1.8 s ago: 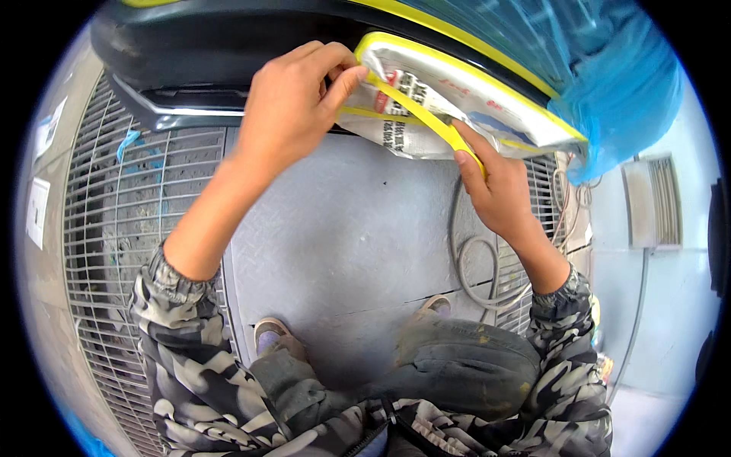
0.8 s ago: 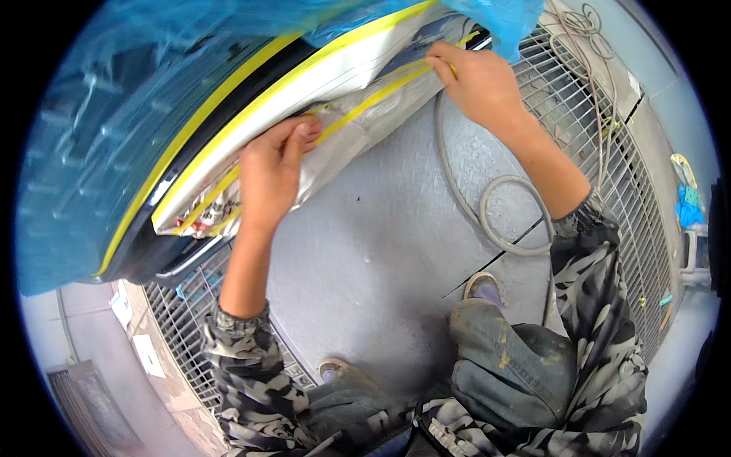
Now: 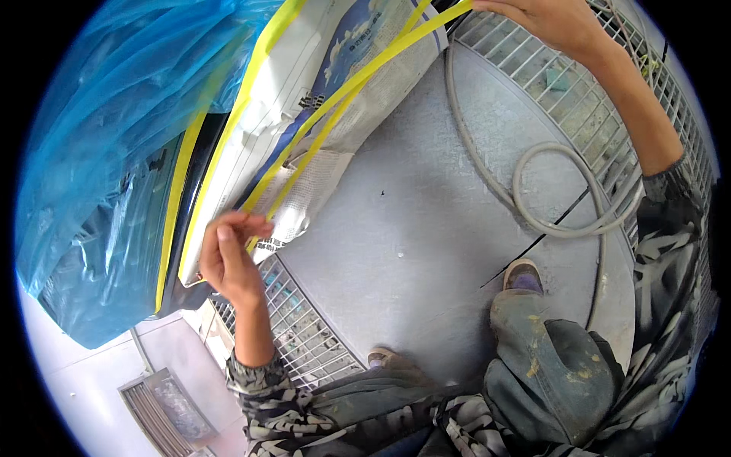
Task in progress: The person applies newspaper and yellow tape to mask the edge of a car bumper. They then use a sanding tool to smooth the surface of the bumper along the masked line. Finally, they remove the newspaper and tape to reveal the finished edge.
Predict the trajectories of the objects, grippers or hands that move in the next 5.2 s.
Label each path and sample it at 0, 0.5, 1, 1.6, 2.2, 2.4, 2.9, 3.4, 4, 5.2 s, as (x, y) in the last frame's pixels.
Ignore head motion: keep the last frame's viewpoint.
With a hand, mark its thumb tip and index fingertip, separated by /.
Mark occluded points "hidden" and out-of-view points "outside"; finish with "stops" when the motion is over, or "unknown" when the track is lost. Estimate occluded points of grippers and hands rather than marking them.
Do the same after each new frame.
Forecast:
yellow masking tape roll: hidden hidden hidden hidden (498, 79) (489, 123) (432, 185) (425, 226) (335, 262) (238, 284)
left hand: (219, 226)/(242, 213) (302, 94)/(319, 80) outside outside (477, 76)/(485, 77) (403, 228)/(407, 227) (324, 270)/(322, 258) (344, 247)/(355, 243) (341, 260)/(353, 259) (306, 214)/(317, 218)
right hand: (468, 9)/outside outside outside outside (500, 75)/(491, 78) (488, 127)/(479, 127) (440, 177)/(434, 182) (431, 239)/(422, 219) (341, 281)/(318, 251) (216, 291)/(224, 282)

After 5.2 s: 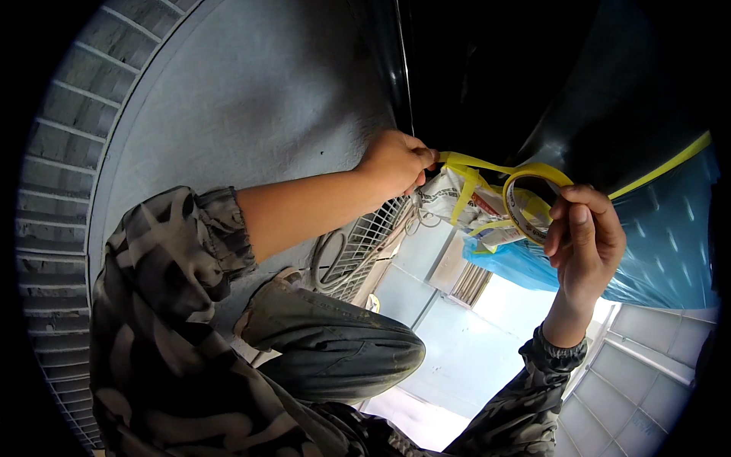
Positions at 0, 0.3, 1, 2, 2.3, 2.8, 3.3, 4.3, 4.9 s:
yellow masking tape roll: (537, 202) (535, 201) (533, 200) (542, 222) (538, 235) (539, 233) (533, 224) (507, 245) (493, 233)
left hand: (438, 154)/(433, 169) (441, 162)/(437, 177) (440, 166)/(434, 168) (449, 159)/(444, 161) (439, 165)/(447, 154) (442, 194)/(463, 169) (430, 205)/(470, 167) (441, 192)/(487, 178) (445, 185)/(494, 188)
right hand: (578, 208)/(562, 192) (573, 207)/(557, 192) (566, 204)/(554, 192) (572, 209)/(565, 194) (565, 213)/(558, 199) (568, 214)/(560, 200) (546, 228)/(542, 221) (530, 242)/(529, 228) (494, 228)/(484, 222)

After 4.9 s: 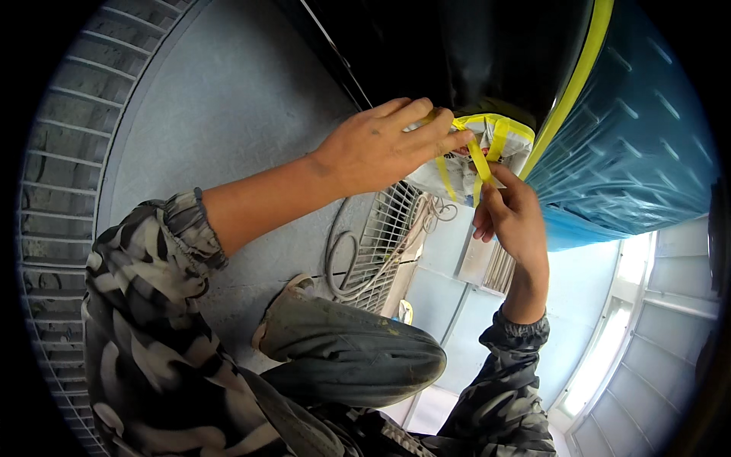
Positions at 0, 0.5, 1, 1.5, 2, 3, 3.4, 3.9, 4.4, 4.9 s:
yellow masking tape roll: (484, 190) (460, 203) (455, 188) (405, 268) (387, 265) (370, 281) (369, 275) (323, 277) (299, 281) hidden
left hand: (418, 147)/(467, 136) (426, 146)/(467, 132) (417, 152)/(467, 143) (390, 154)/(428, 137) (424, 162)/(410, 163) (392, 184)/(394, 178) (344, 180)/(389, 158) (295, 127)/(349, 75) (245, 160)/(245, 153) (197, 397)/(188, 395)
right hand: (483, 182)/(473, 180) (494, 180)/(476, 184) (485, 159)/(461, 149) (422, 254)/(402, 251) (384, 266)/(371, 260) (368, 286)/(358, 279) (365, 278)/(355, 272) (321, 274)/(311, 273) (298, 289)/(294, 283) (306, 317)/(295, 312)

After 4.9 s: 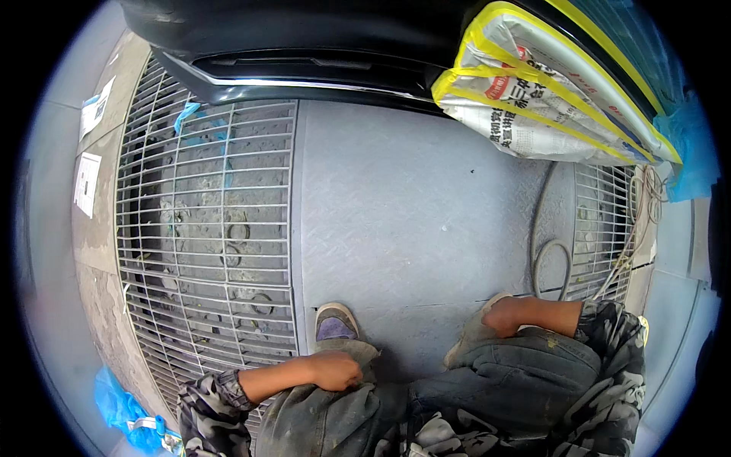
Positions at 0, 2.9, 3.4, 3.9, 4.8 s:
yellow masking tape roll: hidden (575, 279) (529, 296) (568, 234) (570, 266)
grey-brown air hose: (532, 234) (480, 276) (484, 302) (503, 334) (479, 307)
right hand: (501, 337)/(493, 331) (568, 263)/(579, 265) (524, 287)/(533, 280) (578, 210)/(572, 214) (584, 252)/(580, 255)

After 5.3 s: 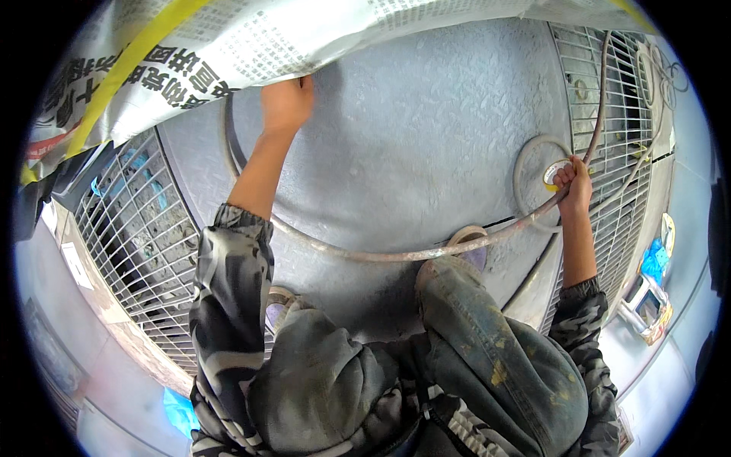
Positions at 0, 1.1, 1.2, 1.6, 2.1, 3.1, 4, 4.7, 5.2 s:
yellow masking tape roll: (556, 176) (661, 121) (628, 152) (503, 222) (628, 134) (558, 133) (356, 293) (370, 270) (370, 267)
grey-brown air hose: (423, 254) (544, 205) (537, 223) (528, 203) (519, 230) (450, 252) (144, 330) (114, 330) (109, 330)
yellow air blow gun: hidden hidden hidden hidden hidden (624, 83) (465, 288) (129, 246) (123, 246)
left hand: (305, 74)/(304, 69) (336, 236)/(334, 221) (333, 236)/(331, 222) (369, 243)/(373, 217) (394, 267)/(400, 247) (352, 334)/(343, 323) (432, 310)/(430, 260) (159, 286)/(158, 256) (155, 287)/(156, 257)

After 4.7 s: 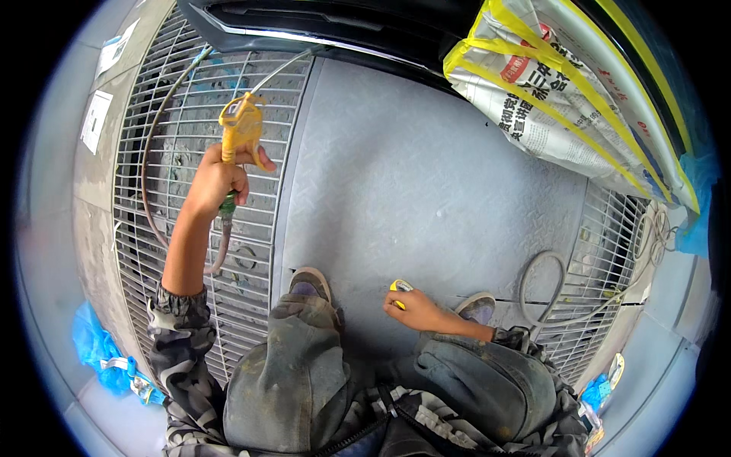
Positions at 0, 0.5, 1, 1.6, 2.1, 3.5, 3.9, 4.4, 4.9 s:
yellow masking tape roll: (401, 292) (401, 290) (403, 290) (406, 290) (409, 287) (474, 296) (477, 296) hidden hidden
grey-brown air hose: (145, 183) (140, 177) (126, 172) (124, 176) (123, 164) (118, 180) (111, 176) (101, 188) (116, 168)
yellow air blow gun: (242, 128) (240, 122) (175, 130) (188, 109) (164, 108) (152, 24) (155, 30) (144, 61) (154, 11)
left hand: (239, 186)/(259, 161) (238, 182)/(259, 160) (179, 178)/(198, 157) (183, 161)/(198, 143) (170, 151)/(180, 135) (158, 36)/(166, 41) (160, 45)/(169, 52) (148, 82)/(156, 91) (162, 25)/(173, 27)
right hand: (385, 308)/(389, 307) (388, 306)/(389, 304) (391, 302)/(393, 301) (395, 301)/(397, 300) (398, 298)/(400, 296) (474, 282)/(478, 284) (478, 293)/(484, 297) (482, 283)/(487, 286) unknown

